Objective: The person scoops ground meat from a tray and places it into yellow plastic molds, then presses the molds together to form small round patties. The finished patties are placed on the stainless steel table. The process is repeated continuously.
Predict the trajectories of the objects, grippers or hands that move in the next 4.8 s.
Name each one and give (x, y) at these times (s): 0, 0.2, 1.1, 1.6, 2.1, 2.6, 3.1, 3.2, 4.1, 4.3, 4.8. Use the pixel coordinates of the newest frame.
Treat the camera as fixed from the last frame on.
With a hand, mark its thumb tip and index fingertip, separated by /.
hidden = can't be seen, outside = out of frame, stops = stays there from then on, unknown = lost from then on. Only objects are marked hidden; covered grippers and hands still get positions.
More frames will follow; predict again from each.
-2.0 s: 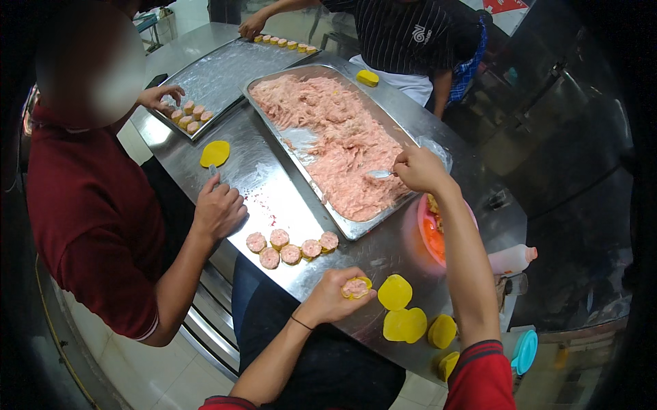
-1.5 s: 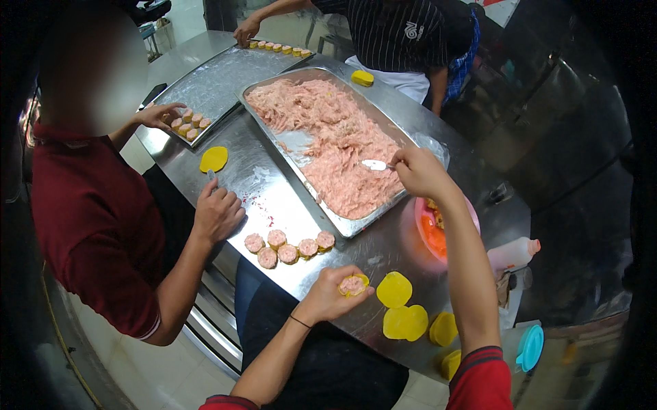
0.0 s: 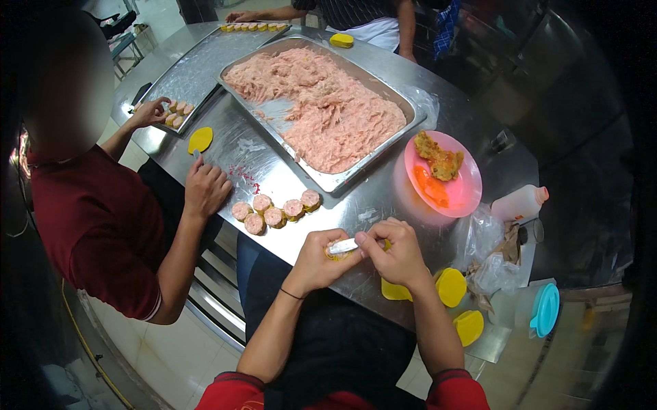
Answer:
small metal spatula: (347, 245) (361, 246) (324, 132) (332, 148) (346, 150) (349, 242) (350, 252) (354, 249) (350, 260) (356, 255) (361, 253)
meat dumpling in yellow wrapper: (337, 251) (340, 258) (344, 253) (345, 253) (346, 252) (339, 255) (342, 263) (341, 263) (341, 271) (337, 268) (345, 265)
left hand: (366, 253)/(353, 251) (369, 260)/(354, 259) (365, 255)/(354, 252) (367, 255)/(354, 250) (363, 255)/(359, 242) (363, 254)/(353, 247) (363, 262)/(356, 256) (361, 263)/(356, 256) (365, 269)/(356, 263) stops
right hand: (362, 237)/(370, 244) (366, 237)/(378, 245) (345, 140)/(342, 137) (351, 148)/(350, 149) (362, 157)/(361, 158) (359, 236)/(368, 242) (364, 242)/(378, 247) (367, 240)/(381, 246) (362, 249)/(380, 255) (362, 250)/(378, 254) (371, 246)/(383, 252)

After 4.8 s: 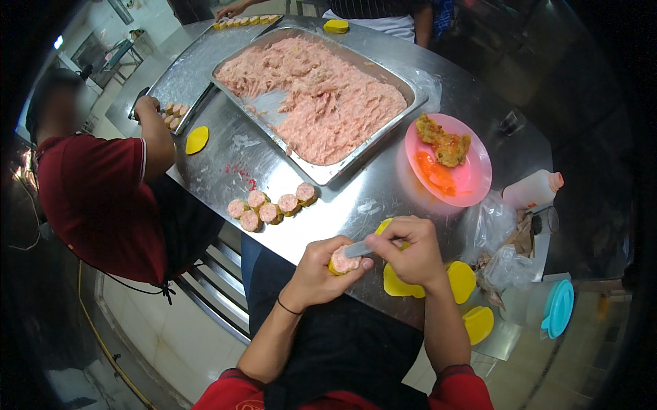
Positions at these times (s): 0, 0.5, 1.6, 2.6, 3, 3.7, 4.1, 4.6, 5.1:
small metal spatula: (360, 248) (366, 240) (373, 236) (364, 248) (355, 256) (354, 253) (371, 230) (268, 167) (265, 159)
meat dumpling in yellow wrapper: (344, 260) (336, 257) (347, 263) (340, 265) (335, 270) (338, 267) (331, 249) (337, 254) (341, 254)
left hand: (368, 266)/(357, 254) (361, 265)/(352, 248) (365, 275)/(354, 256) (366, 270)/(360, 253) (364, 269)/(348, 264) (367, 268)/(350, 257) (358, 252)/(347, 239) (353, 246)/(341, 248) (354, 250)/(342, 248)
right hand: (370, 240)/(384, 246) (374, 233)/(386, 243) (378, 233)/(391, 242) (374, 239)/(393, 247) (367, 245)/(386, 253) (364, 241)/(379, 251) (380, 222)/(387, 237) (290, 170)/(284, 165) (287, 164)/(281, 162)

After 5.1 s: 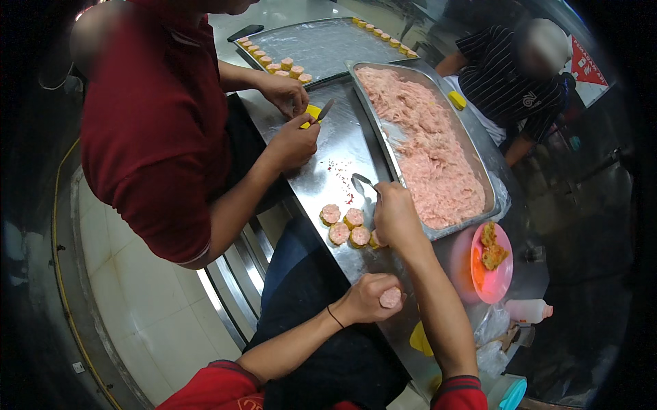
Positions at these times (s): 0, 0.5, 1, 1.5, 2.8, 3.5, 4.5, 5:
small metal spatula: (366, 181) (372, 184) (366, 181) (394, 195) (407, 296) (436, 289) (481, 298) (465, 295)
meat dumpling in yellow wrapper: (390, 297) (389, 295) (389, 294) (387, 294) (381, 289) (308, 210) (334, 212) (334, 212)
round yellow wrapper: (427, 301) (427, 301) (427, 301) (427, 301) (427, 301) (427, 301) (431, 301) (410, 286)
left hand: (402, 299)/(395, 293) (403, 296)/(392, 292) (403, 296)/(392, 290) (402, 295)/(395, 289) (401, 294)/(391, 288) (324, 223)/(315, 205) (416, 318)/(429, 307) (407, 277)/(406, 275)
right hand: (384, 199)/(378, 192) (387, 203)/(381, 197) (381, 203)/(375, 193) (411, 218)/(405, 206) (422, 320)/(422, 302) (439, 307)/(440, 296) (470, 306)/(466, 299) (457, 303)/(451, 299)

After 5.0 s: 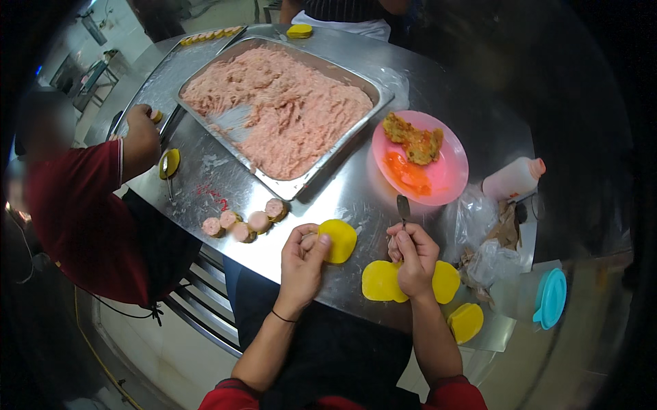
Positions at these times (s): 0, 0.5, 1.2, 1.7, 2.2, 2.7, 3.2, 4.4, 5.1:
small metal spatula: (403, 214) (359, 89) (339, 113) (322, 118) (328, 100) (336, 121) (336, 125) (330, 132) hidden
left hand: (323, 236)/(325, 233) (342, 239)/(340, 235) (343, 242)/(339, 240) (343, 243)/(338, 241) (344, 241)/(336, 241) (342, 238)/(339, 238) stops
right hand: (399, 229)/(388, 229) (372, 96)/(375, 98) (353, 111)/(355, 107) (333, 114)/(333, 110) (342, 103)/(343, 102) (344, 118)/(346, 114) (346, 125)/(352, 122) (341, 131)/(347, 133) (338, 117)/(342, 116)

